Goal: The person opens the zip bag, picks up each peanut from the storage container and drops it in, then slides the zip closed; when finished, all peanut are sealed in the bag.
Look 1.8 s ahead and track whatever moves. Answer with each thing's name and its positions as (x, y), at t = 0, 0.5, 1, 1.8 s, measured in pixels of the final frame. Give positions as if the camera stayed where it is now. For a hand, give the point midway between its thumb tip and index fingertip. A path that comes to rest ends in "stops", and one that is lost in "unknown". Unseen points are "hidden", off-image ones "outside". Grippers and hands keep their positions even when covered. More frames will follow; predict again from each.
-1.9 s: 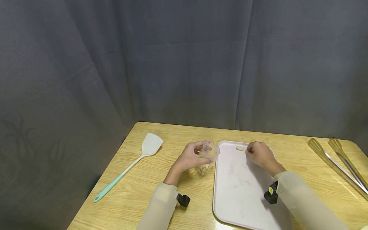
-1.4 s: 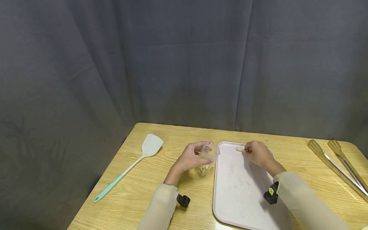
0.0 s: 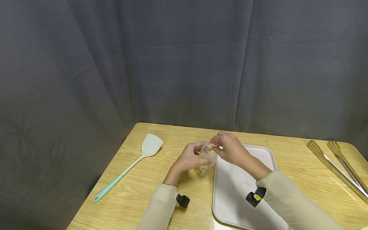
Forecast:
peanut in shell: hidden hidden (238, 150) (232, 141)
right hand: (211, 144) (225, 139) (236, 147) (231, 141)

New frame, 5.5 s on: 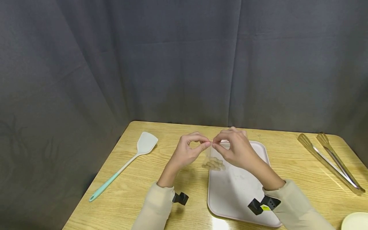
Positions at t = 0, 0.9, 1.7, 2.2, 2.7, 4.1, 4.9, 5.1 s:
right hand: (212, 144) (217, 145) (219, 144) (222, 144) (225, 144) (213, 146) (220, 144) (225, 145)

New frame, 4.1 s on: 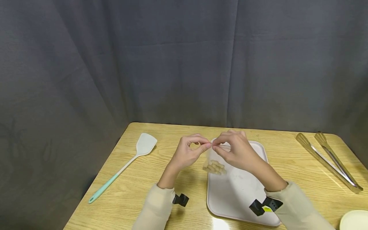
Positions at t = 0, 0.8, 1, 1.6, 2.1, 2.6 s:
clear plastic zip bag: (216, 159) (215, 158) (217, 156) (209, 156) (189, 173) (190, 170)
left hand: (210, 144) (205, 141) (205, 141) (197, 141) (181, 152) (184, 151)
right hand: (211, 146) (218, 144) (223, 145) (220, 147) (201, 157) (201, 154)

